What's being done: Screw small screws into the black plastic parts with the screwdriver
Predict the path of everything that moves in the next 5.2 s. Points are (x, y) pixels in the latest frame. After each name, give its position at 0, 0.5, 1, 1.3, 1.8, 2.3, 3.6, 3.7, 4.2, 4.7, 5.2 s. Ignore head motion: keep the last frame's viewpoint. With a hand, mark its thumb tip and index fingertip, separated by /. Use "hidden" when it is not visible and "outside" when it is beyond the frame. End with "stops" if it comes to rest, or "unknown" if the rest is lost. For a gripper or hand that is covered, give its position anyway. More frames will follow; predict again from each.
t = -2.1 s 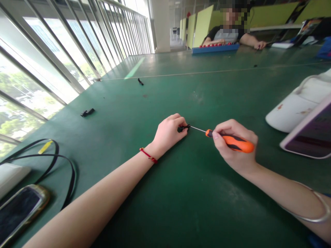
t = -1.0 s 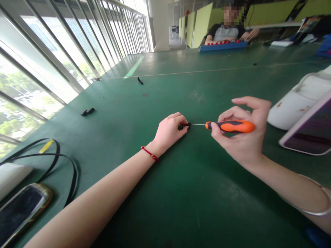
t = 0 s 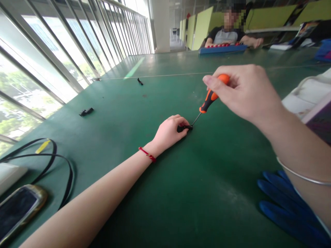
right hand: (204, 83)/(216, 95) (205, 90)/(208, 84) (206, 88)/(214, 94) (205, 88)/(213, 92) (208, 98)/(209, 82) (207, 86)/(211, 94) (208, 95)/(209, 88) (205, 94)/(208, 86) (205, 91)/(206, 88) (205, 86)/(211, 98) (204, 94)/(209, 90)

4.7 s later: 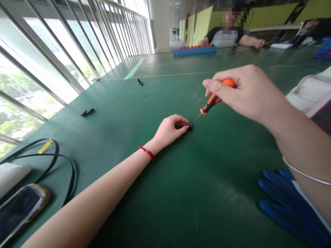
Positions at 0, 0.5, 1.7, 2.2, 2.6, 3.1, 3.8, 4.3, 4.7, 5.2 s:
orange and black screwdriver: (210, 103) (210, 103) (209, 102) (211, 104) (209, 103) (210, 105) (207, 104) (214, 85) (199, 119) (198, 119)
right hand: (205, 86)/(211, 97) (204, 93)/(209, 89) (204, 94)/(207, 86) (207, 89)/(209, 91) (204, 97)/(207, 86) (202, 93)/(207, 97) (204, 92)/(203, 82) (211, 87)/(205, 89) (194, 128)/(193, 125) (194, 129)/(192, 127)

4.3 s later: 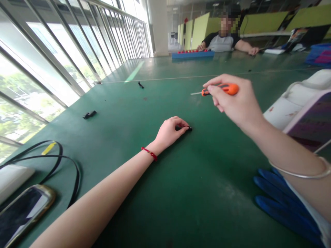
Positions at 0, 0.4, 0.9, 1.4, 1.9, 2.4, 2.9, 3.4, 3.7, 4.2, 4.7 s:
orange and black screwdriver: (212, 91) (198, 121) (197, 122) (204, 118) (201, 121) stops
small black plastic part: (185, 128) (186, 128) (187, 128) (185, 132) (125, 122) (93, 128) stops
left hand: (187, 129)/(189, 129) (187, 128)/(188, 129) (189, 129)/(190, 128) (189, 134)/(189, 134) (131, 123)/(130, 122) (94, 128)/(90, 126) (95, 130)/(90, 128) stops
right hand: (209, 93)/(204, 95) (193, 131)/(192, 127) (193, 131)/(192, 129) (199, 125)/(197, 124) (199, 128)/(196, 127) stops

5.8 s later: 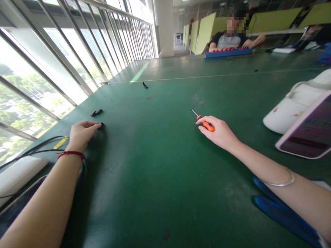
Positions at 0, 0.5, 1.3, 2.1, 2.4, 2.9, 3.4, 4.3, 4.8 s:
orange and black screwdriver: (202, 121) (213, 127) (222, 135) (220, 135) (220, 129) (220, 134) (218, 130) (219, 136) (219, 132)
small black plastic part: (101, 125) (163, 120) (181, 128) stops
left hand: (103, 126)/(99, 126) (169, 122)/(169, 121) (185, 129)/(188, 129) stops
right hand: (200, 128)/(198, 126) (209, 127)/(207, 126) (223, 134)/(220, 136) (220, 133)/(222, 122) (218, 136)/(227, 117) (216, 133)/(216, 129) (218, 137)/(225, 119) (216, 136)/(218, 124) (217, 136)/(221, 124)

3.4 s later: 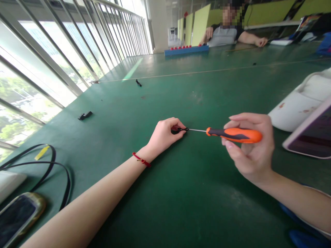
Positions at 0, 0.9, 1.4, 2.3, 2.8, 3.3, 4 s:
orange and black screwdriver: (223, 133) (224, 140) (224, 136) (225, 141) (225, 137) (225, 142) (226, 140)
right hand: (223, 142)/(232, 121) (221, 140)/(223, 126) (222, 140)/(227, 126) (219, 140)/(219, 130) (222, 141)/(228, 126) (219, 142)/(224, 126) (221, 138)/(222, 132)

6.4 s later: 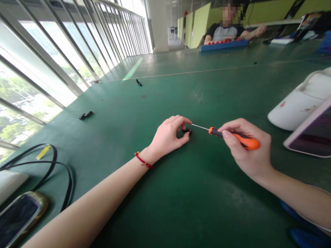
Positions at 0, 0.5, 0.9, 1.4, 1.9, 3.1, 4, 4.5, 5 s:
orange and black screwdriver: (225, 135) (230, 142) (228, 141) (226, 140) (224, 135) (225, 142) (244, 123) (239, 133) (235, 143)
left hand: (188, 134)/(191, 126) (185, 132)/(188, 132) stops
right hand: (222, 133)/(220, 136) (228, 138)/(225, 145) (226, 138)/(224, 144) (221, 139)/(223, 129) (221, 141)/(230, 125) (220, 143)/(223, 131) (237, 122)/(234, 126) unknown

